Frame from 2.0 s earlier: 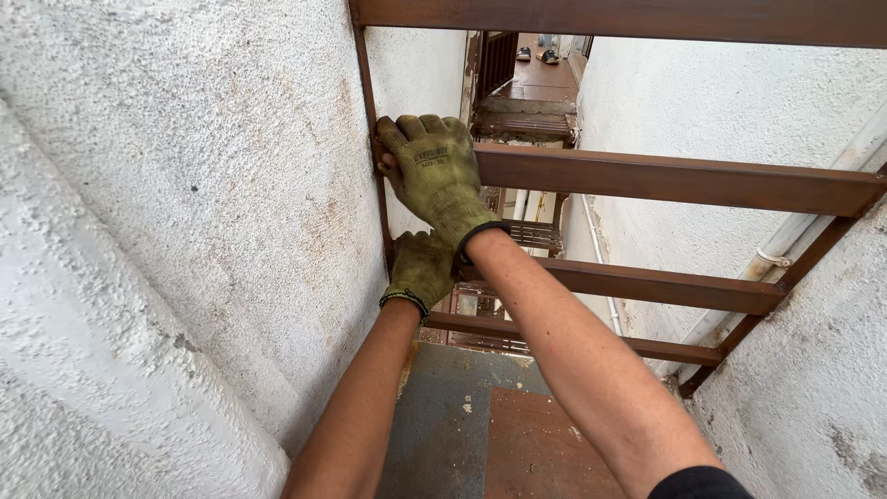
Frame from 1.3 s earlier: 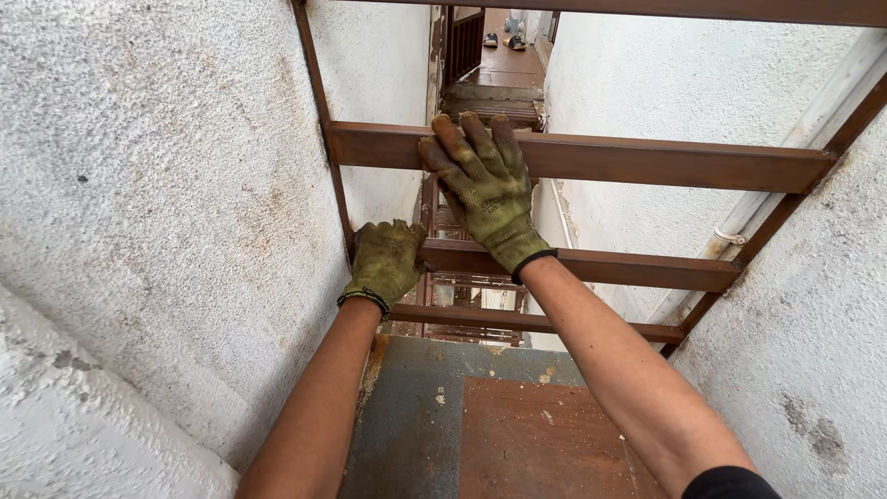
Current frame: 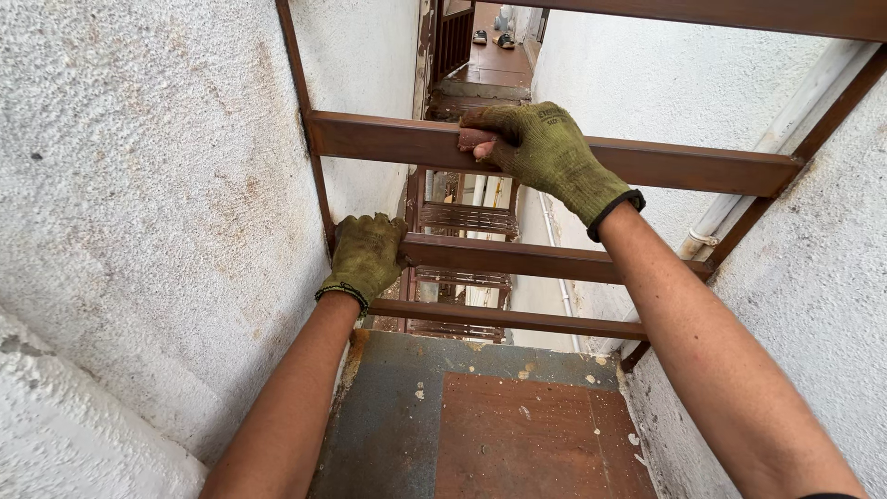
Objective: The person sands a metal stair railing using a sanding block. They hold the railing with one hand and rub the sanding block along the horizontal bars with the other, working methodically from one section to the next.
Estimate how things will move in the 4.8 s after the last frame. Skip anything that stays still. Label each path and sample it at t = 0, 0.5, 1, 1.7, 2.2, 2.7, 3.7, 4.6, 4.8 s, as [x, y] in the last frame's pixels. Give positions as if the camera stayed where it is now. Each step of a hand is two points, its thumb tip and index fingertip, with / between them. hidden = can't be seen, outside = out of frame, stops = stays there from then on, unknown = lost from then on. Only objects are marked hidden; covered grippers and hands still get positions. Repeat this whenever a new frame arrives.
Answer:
small reddish-brown sanding block: [474, 140] [490, 147] [565, 150] [606, 152] [558, 147] [444, 137] [537, 157] [587, 159] [628, 155]
right hand: [474, 149]/[475, 120] [495, 131]/[508, 138] [572, 141]/[587, 138] [606, 140]/[622, 146] [564, 141]/[581, 138] [453, 126]/[460, 124] [544, 154]/[555, 144] [591, 154]/[606, 155] [631, 152]/[643, 154]

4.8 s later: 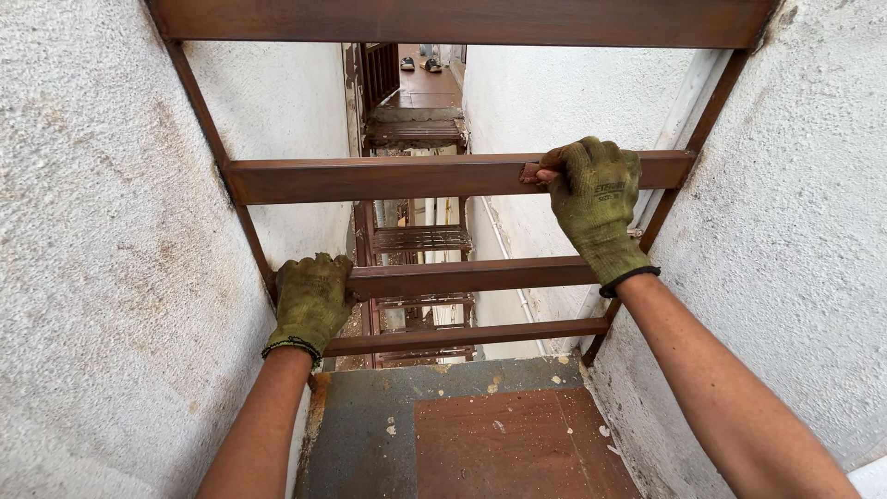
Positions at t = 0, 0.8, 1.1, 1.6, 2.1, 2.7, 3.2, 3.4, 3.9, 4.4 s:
small reddish-brown sanding block: [534, 173] [515, 167] [366, 161] [545, 159] [392, 167] [517, 175] [461, 199] [504, 201] [450, 183] [464, 203]
right hand: [535, 170]/[546, 170] [520, 159]/[532, 160] [372, 154]/[387, 147] [552, 153]/[562, 152] [397, 156]/[412, 155] [519, 166]/[538, 167] [469, 194]/[476, 183] [504, 199]/[515, 198] [452, 179]/[468, 170] [465, 196]/[478, 190]

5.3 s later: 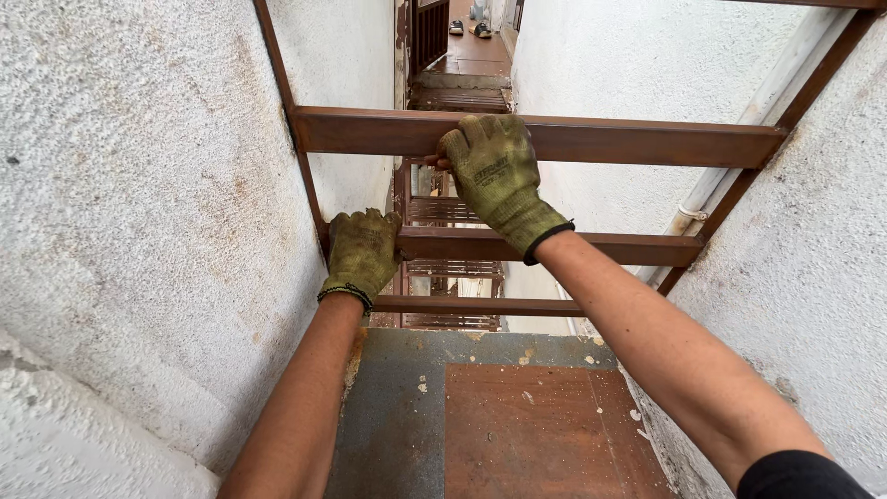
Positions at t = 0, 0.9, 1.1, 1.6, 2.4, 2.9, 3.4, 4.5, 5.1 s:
small reddish-brown sanding block: [432, 161] [408, 137] [512, 135] [480, 141] [466, 143] [727, 162] [649, 166] [701, 130] [695, 116]
left hand: [405, 258]/[388, 221] [397, 263]/[383, 238] [397, 261]/[383, 232] [395, 253]/[387, 222] [392, 250]/[387, 220] [375, 253]/[369, 231] [383, 261]/[373, 244] [497, 166]/[474, 94] [496, 166]/[464, 130]
right hand: [439, 152]/[459, 154] [428, 132]/[435, 113] [523, 132]/[535, 124] [481, 135]/[501, 123] [485, 141]/[488, 131] [736, 158]/[739, 163] [648, 179]/[680, 148] [698, 145]/[697, 112] [701, 131]/[686, 108]

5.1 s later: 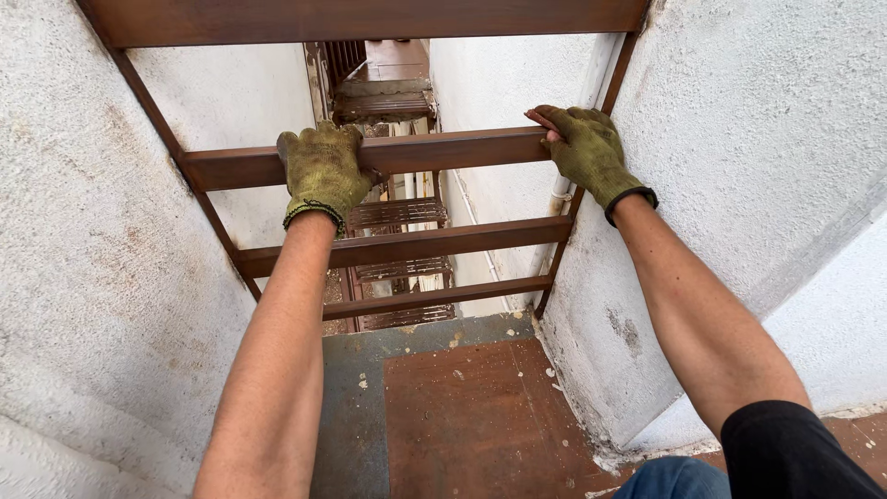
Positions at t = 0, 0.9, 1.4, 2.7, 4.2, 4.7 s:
small reddish-brown sanding block: [541, 121] [580, 147] [556, 142] [539, 156] [574, 142] [577, 140]
left hand: [383, 183]/[351, 155] [379, 183]/[354, 152] [372, 178]/[349, 143] [379, 181]/[351, 141] [374, 176]/[346, 131] [368, 174]/[348, 125]
right hand: [546, 133]/[534, 115] [553, 180]/[588, 149] [538, 178]/[567, 142] [532, 185]/[542, 188] [551, 166]/[565, 157] [557, 176]/[579, 167]

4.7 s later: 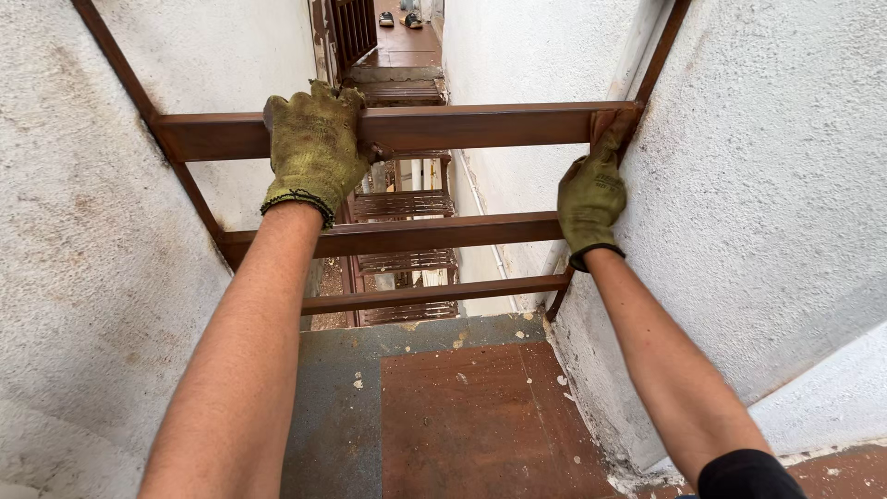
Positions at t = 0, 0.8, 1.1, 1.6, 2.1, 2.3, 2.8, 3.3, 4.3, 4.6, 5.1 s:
small reddish-brown sanding block: [604, 125] [599, 116] [582, 122] [625, 129] [637, 124] [629, 136] [615, 138] [595, 124] [517, 113] [588, 127] [578, 130]
left hand: [376, 153]/[355, 96] [378, 147]/[350, 97] [384, 148]/[358, 103] [384, 153]/[357, 105] [385, 154]/[363, 102] [384, 154]/[358, 104] [371, 155]/[351, 110] [376, 148]/[359, 95] [380, 149]/[358, 99] [381, 154]/[357, 100] [362, 154]/[368, 110]
right hand: [581, 163]/[604, 155] [579, 157]/[608, 110] [560, 148]/[604, 107] [608, 149]/[637, 121] [626, 133]/[653, 108] [617, 153]/[641, 130] [592, 146]/[625, 114] [572, 142]/[604, 110] [504, 136]/[501, 139] [573, 134]/[590, 107] [566, 153]/[588, 125]

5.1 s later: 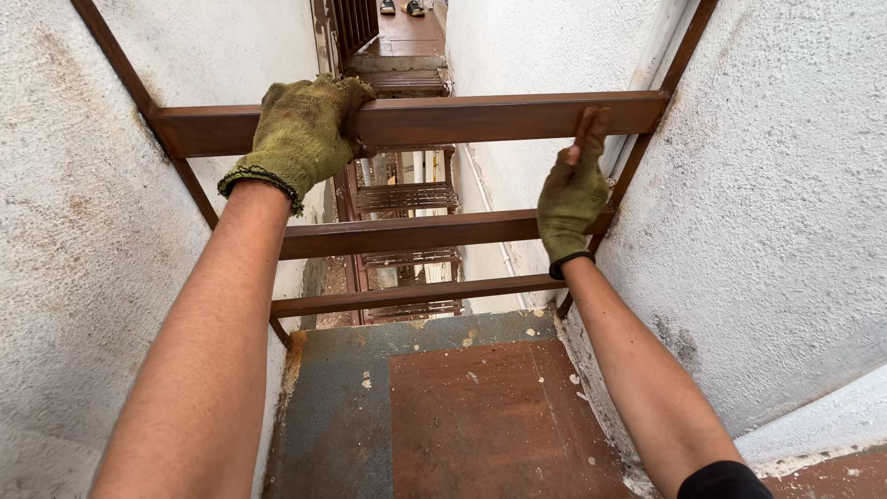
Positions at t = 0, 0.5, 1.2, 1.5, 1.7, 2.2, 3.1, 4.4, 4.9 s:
small reddish-brown sanding block: [588, 125] [602, 130] [541, 129] [617, 128] [536, 147] [606, 151] [568, 129] [575, 119] [622, 119]
right hand: [575, 149]/[598, 118] [583, 151]/[607, 117] [519, 159]/[545, 123] [581, 149]/[611, 115] [528, 166]/[553, 130] [537, 168]/[555, 145] [572, 144]/[593, 110] [581, 133]/[612, 101] [610, 138]/[639, 111]

